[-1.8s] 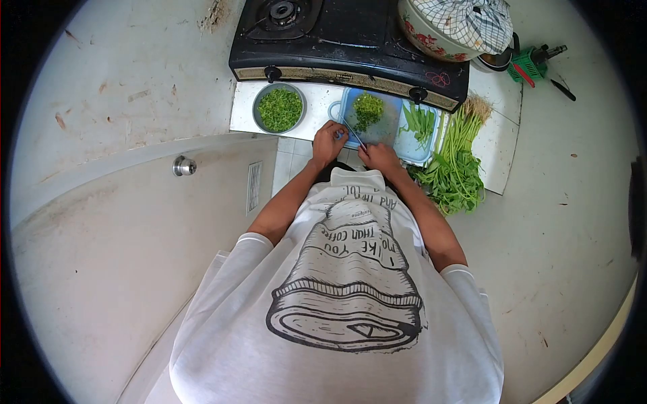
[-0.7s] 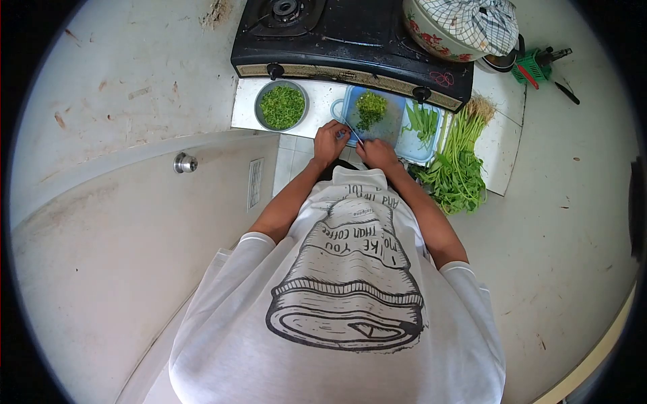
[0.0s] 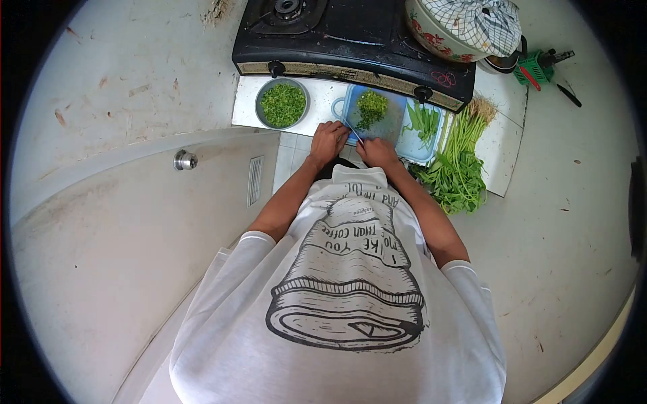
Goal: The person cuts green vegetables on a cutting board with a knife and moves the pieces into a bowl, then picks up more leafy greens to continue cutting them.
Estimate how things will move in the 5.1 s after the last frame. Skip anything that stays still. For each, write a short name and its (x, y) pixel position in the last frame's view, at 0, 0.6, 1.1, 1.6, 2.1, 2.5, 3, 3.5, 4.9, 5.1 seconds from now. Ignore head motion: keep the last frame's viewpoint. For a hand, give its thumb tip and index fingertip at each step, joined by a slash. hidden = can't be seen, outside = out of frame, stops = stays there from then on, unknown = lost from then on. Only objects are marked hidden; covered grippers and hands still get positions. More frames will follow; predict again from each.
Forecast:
kitchen knife with red handle: (356, 134) (356, 136) (356, 137) (358, 133) (355, 134) (368, 121) (373, 120) (378, 119) (420, 184) (420, 190)
left hand: (346, 136)/(348, 131) (345, 139)/(347, 134) (344, 139)/(347, 133) (343, 140)/(347, 134) (342, 141)/(346, 135) (345, 133)/(348, 121) (362, 123)/(372, 107) (362, 122)/(377, 106) (427, 137)/(435, 137) (441, 135)/(445, 137)
right hand: (358, 145)/(367, 151) (358, 146)/(368, 152) (359, 147)/(368, 152) (359, 143)/(369, 149) (360, 146)/(370, 150) (374, 135)/(385, 137) (380, 133)/(389, 131) (382, 132)/(391, 130) (414, 189)/(412, 195) (415, 196)/(414, 202)

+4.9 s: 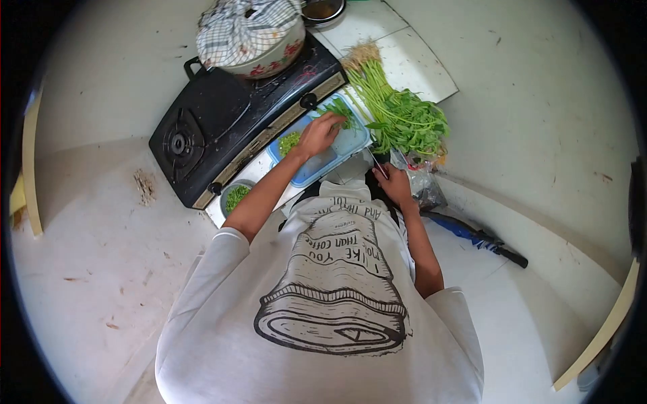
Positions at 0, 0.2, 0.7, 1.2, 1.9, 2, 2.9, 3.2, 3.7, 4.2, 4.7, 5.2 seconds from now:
kitchen knife with red handle: (376, 162) (382, 165) (393, 167) (392, 164) (393, 164) (394, 165) (387, 158) (373, 123) (344, 96) (350, 96) (358, 100) (368, 84)
small bunch of green leaves: (339, 112) (345, 120) (344, 121) (344, 121) (351, 122) (351, 125) (343, 120) (336, 116) (338, 115) (343, 117) (343, 118) (346, 113)
left hand: (339, 128)/(345, 121) (349, 114)/(355, 110) (344, 120)/(351, 117) (344, 120)/(348, 118) (356, 127)/(359, 125) (356, 130)/(359, 128) (352, 125)/(355, 120) (347, 120)/(346, 114) (344, 121)/(345, 116) (342, 117)/(348, 116) (340, 110)/(342, 112) (342, 100)/(350, 100)
right hand: (375, 171)/(381, 175) (382, 174)/(388, 178) (391, 174)/(395, 179) (389, 171)/(393, 175) (390, 169)/(394, 175) (390, 170)/(395, 176) (388, 170)/(394, 174) (374, 141)/(382, 143) (349, 115)/(355, 112) (355, 114)/(359, 111) (359, 115)/(361, 113) (364, 107)/(363, 103)

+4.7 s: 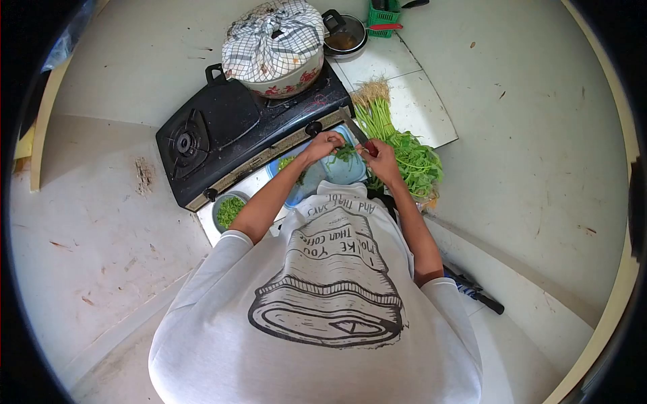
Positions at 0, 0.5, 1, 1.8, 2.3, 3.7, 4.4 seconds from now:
kitchen knife with red handle: (360, 136) (372, 123) (375, 106) (342, 123) (301, 138) (297, 186) (303, 194)
small bunch of green leaves: (344, 150) (347, 146) (340, 149) (332, 156) (296, 168) (279, 195) (281, 192)
left hand: (342, 143)/(343, 145) (346, 134)/(353, 135) (342, 146)/(343, 141) (333, 153)/(335, 144) (293, 171)/(299, 170) (279, 199)/(280, 194) (283, 201)/(283, 193)
right hand: (359, 150)/(361, 149) (364, 144)/(364, 140) (365, 129)/(364, 126) (342, 149)/(341, 148) (302, 164)/(302, 160) (304, 198)/(313, 199) (310, 203)/(321, 199)

